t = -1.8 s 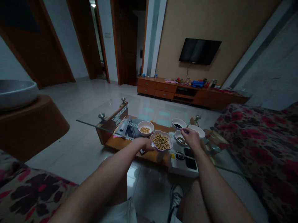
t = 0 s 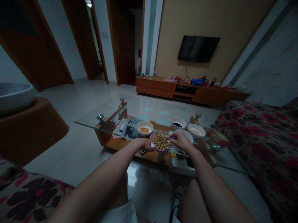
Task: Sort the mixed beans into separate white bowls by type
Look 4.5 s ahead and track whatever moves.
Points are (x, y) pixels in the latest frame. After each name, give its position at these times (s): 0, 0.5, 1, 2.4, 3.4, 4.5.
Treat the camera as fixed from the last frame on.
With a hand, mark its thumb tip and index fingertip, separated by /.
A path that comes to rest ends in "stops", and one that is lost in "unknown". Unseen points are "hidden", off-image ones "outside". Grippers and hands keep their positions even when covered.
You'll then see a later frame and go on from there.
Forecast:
small purple spoon: (169, 138) (168, 139) (168, 139) (153, 129) (170, 136) (167, 138)
right hand: (171, 139)/(169, 139) (170, 139)/(168, 139) (169, 139)/(168, 139) (156, 130)/(154, 128) (172, 137)/(170, 137) (169, 138)/(168, 139)

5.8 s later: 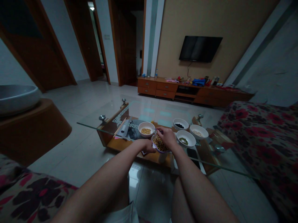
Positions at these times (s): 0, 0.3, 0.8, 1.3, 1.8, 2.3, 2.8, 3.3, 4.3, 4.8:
small purple spoon: (154, 130) (163, 132) (170, 137) (170, 139) (171, 138) (171, 138) (167, 141) stops
right hand: (157, 131)/(156, 129) (165, 133)/(163, 131) (173, 138)/(171, 138) (173, 140)/(171, 140) (173, 140)/(171, 140) (173, 139)/(171, 139) (169, 141)/(167, 141) stops

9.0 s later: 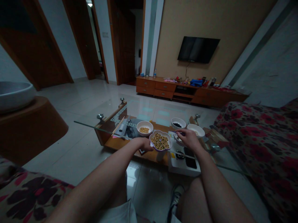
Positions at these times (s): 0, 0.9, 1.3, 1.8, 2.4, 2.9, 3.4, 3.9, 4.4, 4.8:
small purple spoon: (175, 132) (170, 137) (167, 139) (167, 139) (167, 139) (168, 137) stops
right hand: (177, 133)/(174, 132) (172, 138)/(170, 138) (169, 139)/(167, 139) (169, 140)/(168, 140) (168, 140)/(167, 140) (169, 138)/(168, 139) stops

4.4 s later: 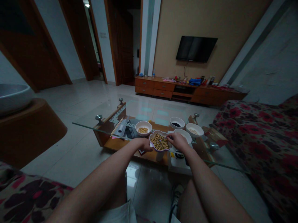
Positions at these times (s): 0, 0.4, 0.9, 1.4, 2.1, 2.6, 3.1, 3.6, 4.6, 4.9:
small purple spoon: (166, 137) (167, 135) (177, 132) (183, 132) (164, 139) (163, 140) (162, 141) (164, 139) (181, 132) (172, 135)
right hand: (168, 138)/(167, 138) (168, 136)/(167, 137) (180, 132)/(177, 131) (184, 132)/(184, 133) (165, 139)/(164, 139) (165, 140)/(163, 140) (165, 141)/(163, 141) (165, 139)/(163, 139) (183, 132)/(182, 132) (174, 135)/(172, 135)

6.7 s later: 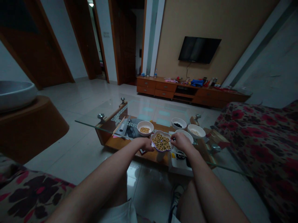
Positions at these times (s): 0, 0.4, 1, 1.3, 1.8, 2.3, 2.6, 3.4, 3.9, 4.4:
small purple spoon: (170, 139) (170, 139) (170, 139) (172, 137) (184, 135) (170, 137) (169, 141) (167, 140) stops
right hand: (172, 141)/(171, 141) (172, 141)/(171, 141) (172, 140)/(171, 141) (174, 137)/(171, 137) (185, 135)/(185, 135) (174, 137)/(173, 137) (170, 141)/(171, 142) (169, 140)/(169, 140) stops

